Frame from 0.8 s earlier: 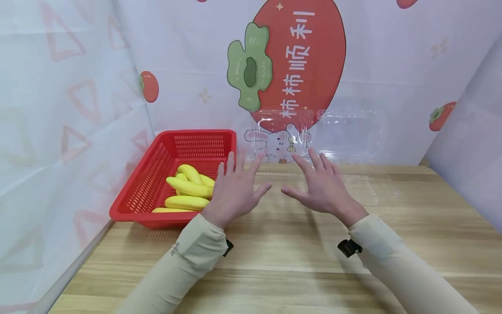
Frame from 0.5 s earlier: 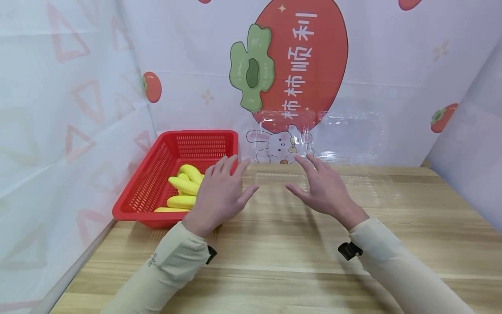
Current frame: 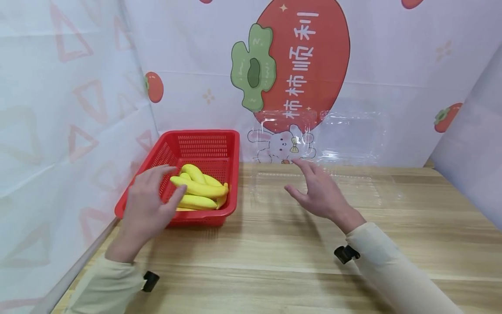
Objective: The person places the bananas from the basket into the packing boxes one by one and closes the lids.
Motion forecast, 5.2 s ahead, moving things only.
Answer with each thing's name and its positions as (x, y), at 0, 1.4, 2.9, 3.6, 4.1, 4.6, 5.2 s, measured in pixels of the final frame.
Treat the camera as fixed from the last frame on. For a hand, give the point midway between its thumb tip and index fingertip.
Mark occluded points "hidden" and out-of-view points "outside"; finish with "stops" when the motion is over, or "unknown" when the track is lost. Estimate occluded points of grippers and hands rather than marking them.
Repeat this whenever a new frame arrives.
left hand: (179, 179) (126, 185) (131, 180) stops
right hand: (289, 174) (281, 175) (255, 167) (214, 168) (191, 177) (193, 181) (193, 181)

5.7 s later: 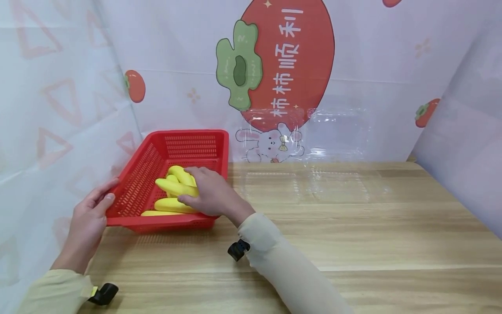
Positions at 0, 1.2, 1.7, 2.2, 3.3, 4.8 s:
yellow banana: (180, 190) (179, 191) (180, 187) (184, 181) (186, 173) (190, 161)
right hand: (180, 187) (178, 203) (177, 192) (179, 187) (183, 178) (189, 162)

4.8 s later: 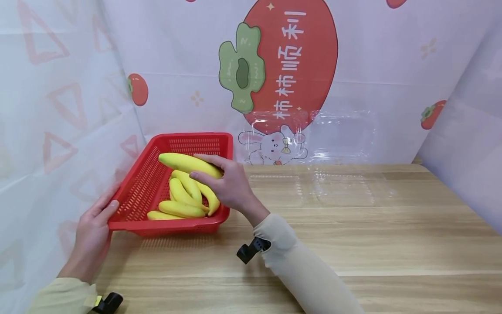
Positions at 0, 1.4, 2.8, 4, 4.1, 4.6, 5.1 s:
yellow banana: (193, 165) (217, 162) (249, 151) (272, 146) (274, 146) (274, 148) (270, 156)
right hand: (192, 165) (215, 163) (246, 151) (270, 146) (272, 145) (272, 147) (268, 155)

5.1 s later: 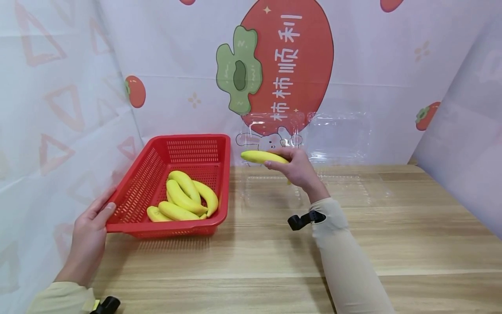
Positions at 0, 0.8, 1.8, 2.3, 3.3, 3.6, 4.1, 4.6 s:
yellow banana: (267, 158) (264, 169) (264, 172) (266, 176) (267, 193) stops
right hand: (265, 157) (259, 166) (260, 171) (262, 175) (261, 186) (263, 181) (262, 174) (259, 167)

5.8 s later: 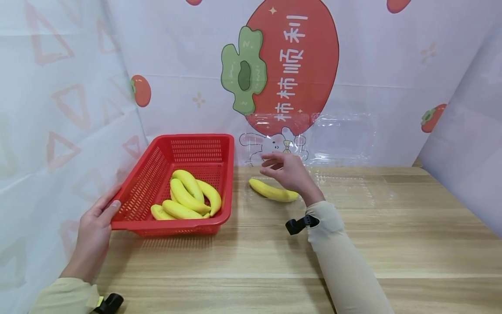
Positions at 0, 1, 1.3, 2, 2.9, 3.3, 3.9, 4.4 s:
right hand: (260, 165) (250, 165) (244, 167) (236, 168) (228, 173) (226, 173) (224, 174) (220, 176)

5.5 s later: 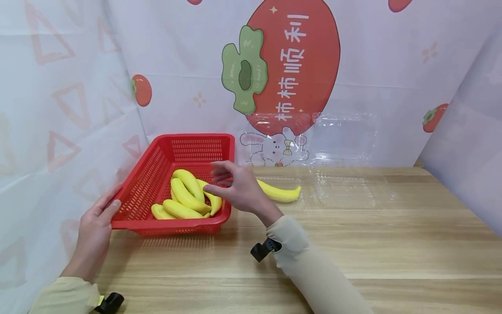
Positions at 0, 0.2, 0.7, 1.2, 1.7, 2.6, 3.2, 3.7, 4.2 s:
right hand: (206, 178) (203, 179) (200, 183) (200, 184) (199, 184) (192, 192) (189, 197) (187, 204) (185, 211)

